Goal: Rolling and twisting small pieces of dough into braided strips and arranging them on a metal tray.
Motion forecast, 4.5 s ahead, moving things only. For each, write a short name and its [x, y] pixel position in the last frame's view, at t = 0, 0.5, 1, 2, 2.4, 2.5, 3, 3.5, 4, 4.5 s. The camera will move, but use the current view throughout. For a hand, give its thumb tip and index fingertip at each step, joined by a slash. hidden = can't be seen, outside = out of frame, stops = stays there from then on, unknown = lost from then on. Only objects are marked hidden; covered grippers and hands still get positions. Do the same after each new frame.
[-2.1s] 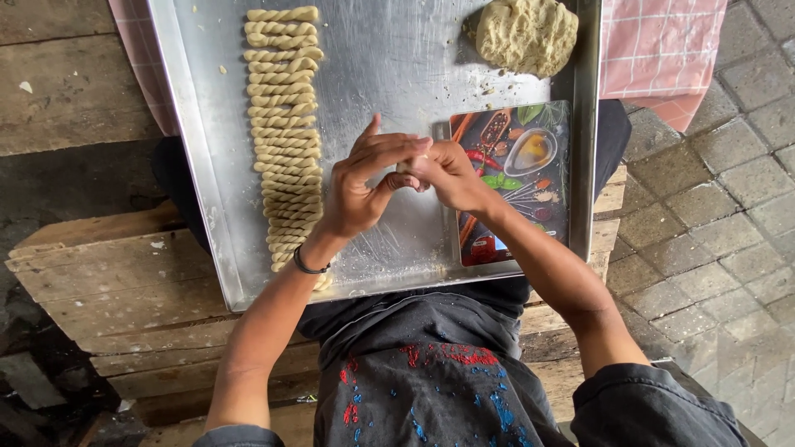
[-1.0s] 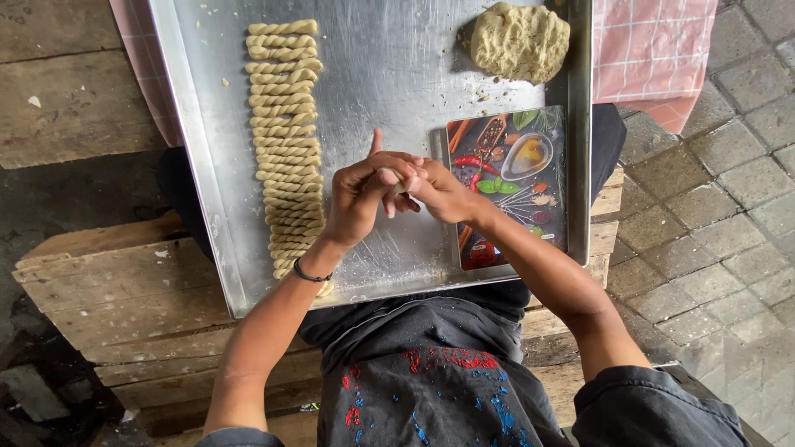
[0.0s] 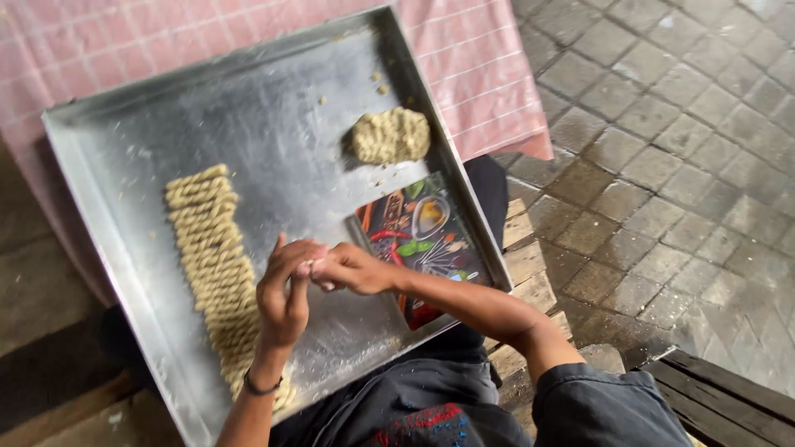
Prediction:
small piece of dough: [311, 264] [322, 275] [319, 276] [313, 277] [324, 268] [324, 266] [324, 269] [250, 256] [250, 254] [262, 254]
left hand: [305, 268]/[321, 255] [320, 279]/[335, 262] [329, 275]/[312, 251] [323, 281]/[323, 266] [343, 284]/[335, 253] [341, 281]/[332, 252] [335, 286]/[336, 249] [247, 256]/[261, 245] [240, 258]/[252, 237] [257, 256]/[266, 234]
right hand: [312, 263]/[328, 292] [327, 273]/[323, 290] [311, 263]/[330, 276] [321, 277]/[331, 291] [329, 261]/[315, 270] [328, 259]/[322, 272] [321, 275]/[331, 287] [318, 251]/[321, 252] [353, 192]/[345, 194] [340, 194]/[331, 178]

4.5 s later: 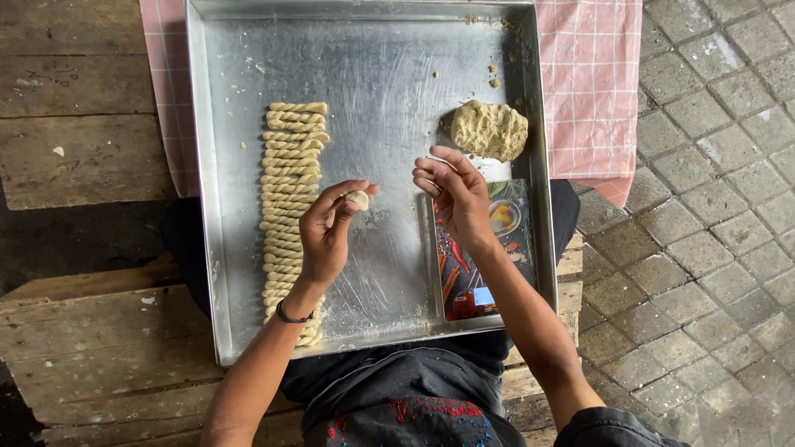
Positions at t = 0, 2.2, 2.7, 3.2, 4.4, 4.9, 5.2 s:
right hand: [438, 170]/[433, 152] [337, 294]/[373, 232] unknown

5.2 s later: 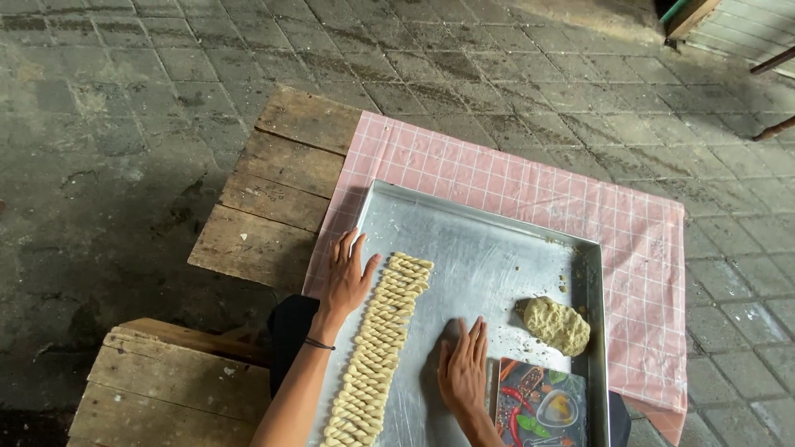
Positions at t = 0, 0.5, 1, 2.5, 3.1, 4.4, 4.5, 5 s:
right hand: [446, 342]/[461, 318] [437, 315]/[462, 291] [427, 325]/[457, 292] [442, 327]/[459, 300] [437, 309]/[463, 288] [416, 324]/[437, 291] [410, 351]/[433, 314] [412, 343]/[443, 306]

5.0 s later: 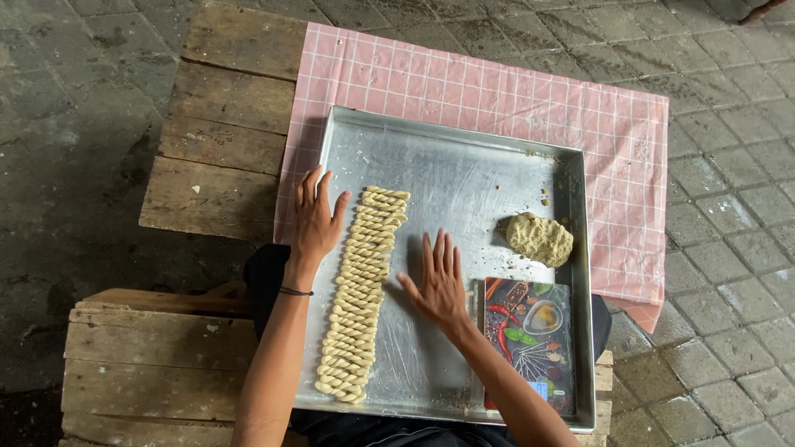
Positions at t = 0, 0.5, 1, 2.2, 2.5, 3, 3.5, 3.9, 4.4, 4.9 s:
small piece of dough: hidden [463, 316] [460, 317] [437, 316] [438, 318] [429, 319] [435, 322] [459, 306] [454, 281] [451, 280]
left hand: [348, 193]/[332, 174] [349, 191]/[333, 173] [357, 195]/[340, 172] [447, 367]/[419, 312] [440, 371]/[416, 314] unknown
right hand: [396, 278]/[424, 238] [395, 334]/[408, 286] [395, 348]/[409, 294] [428, 374]/[458, 313] [426, 367]/[459, 314] [438, 324]/[433, 312] [448, 329]/[444, 317] [454, 312]/[452, 302] [463, 288]/[466, 278] [446, 295]/[454, 285]

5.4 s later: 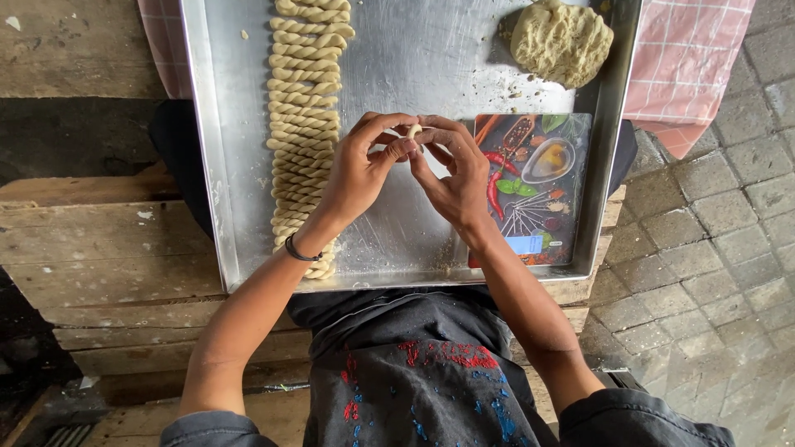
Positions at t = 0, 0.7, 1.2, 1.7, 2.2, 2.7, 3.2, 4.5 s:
small piece of dough: [414, 132] [409, 141] [401, 138] [412, 152] [415, 142] [420, 139] [422, 127] [389, 151]
left hand: [414, 136]/[415, 120] [411, 136]/[412, 127] [409, 127]/[407, 122] [399, 123]/[404, 125] [398, 121]/[403, 118] [392, 118]/[399, 115] [400, 123]/[404, 112] [363, 140]/[371, 132]
right hand: [406, 151]/[414, 137] [416, 149]/[423, 138] [404, 157]/[411, 142] [410, 159]/[405, 133] [437, 145]/[430, 132] [420, 160]/[434, 132] [438, 138]/[446, 116] [412, 164]/[419, 158]

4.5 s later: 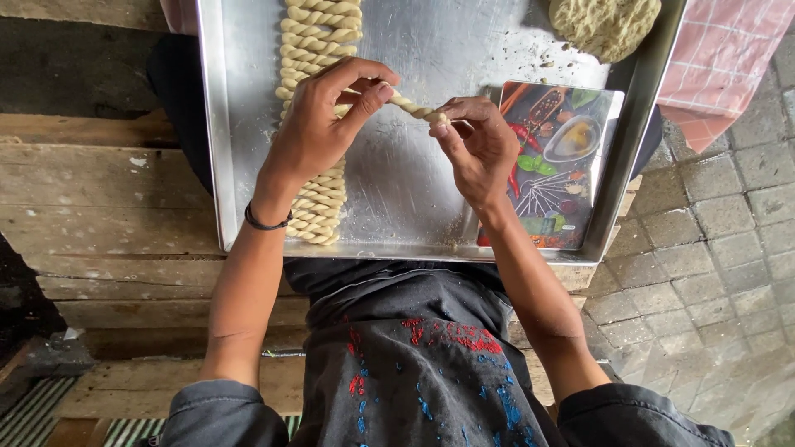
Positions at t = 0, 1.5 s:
small piece of dough: [415, 108] outside
left hand: [390, 91]/[398, 84] outside
right hand: [437, 125]/[446, 120] outside

